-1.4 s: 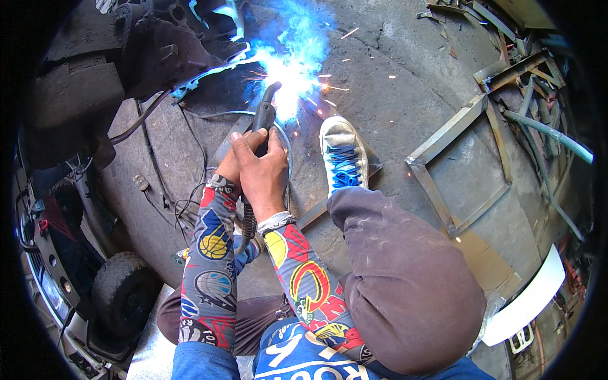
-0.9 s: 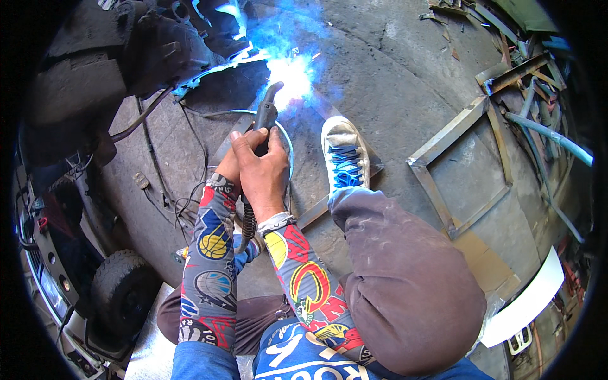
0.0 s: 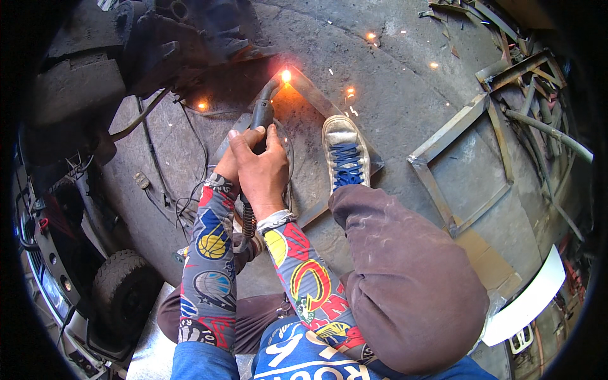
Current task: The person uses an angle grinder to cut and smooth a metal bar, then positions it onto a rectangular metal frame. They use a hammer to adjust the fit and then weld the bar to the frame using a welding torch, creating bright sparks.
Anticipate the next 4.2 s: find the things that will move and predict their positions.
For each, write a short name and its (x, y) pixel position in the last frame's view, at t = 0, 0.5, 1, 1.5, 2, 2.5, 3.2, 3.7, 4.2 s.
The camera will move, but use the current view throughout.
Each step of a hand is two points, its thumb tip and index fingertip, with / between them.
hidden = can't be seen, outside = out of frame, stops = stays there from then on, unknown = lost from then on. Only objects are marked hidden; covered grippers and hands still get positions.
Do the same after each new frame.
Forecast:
black MIG welding torch: (259, 125) (260, 126) (258, 127) (259, 127) (256, 127) (258, 128) (249, 131) (149, 243) (137, 288)
left hand: (260, 147)/(266, 136) (269, 148)/(270, 142) (259, 142)/(269, 139) (263, 146)/(269, 138) (254, 141)/(264, 139) (253, 148)/(262, 139) (246, 141)/(259, 144) (164, 255)/(163, 238) (120, 293)/(128, 276)

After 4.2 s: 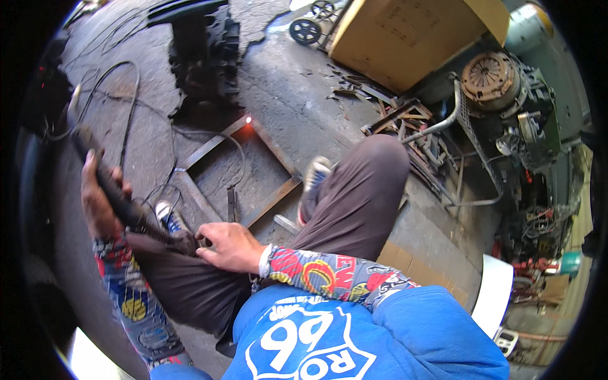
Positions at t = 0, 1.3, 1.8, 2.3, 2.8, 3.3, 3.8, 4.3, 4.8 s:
black MIG welding torch: (103, 176) (198, 130) (273, 158) (273, 177) (264, 130) (289, 163) (284, 170) stops
left hand: (90, 153)/(106, 155) (209, 126)/(208, 130) (281, 144)/(278, 154) (280, 193)/(276, 185) (255, 118)/(262, 149) (294, 163)/(290, 173) (286, 172)/(283, 180) (288, 178)/(289, 177) (288, 180)/(289, 177)
right hand: (200, 251)/(203, 236) (271, 174)/(263, 143) (287, 214)/(291, 205) (293, 172)/(290, 172) (273, 148)/(290, 121) (295, 170)/(297, 169) (288, 172)/(290, 173) stops

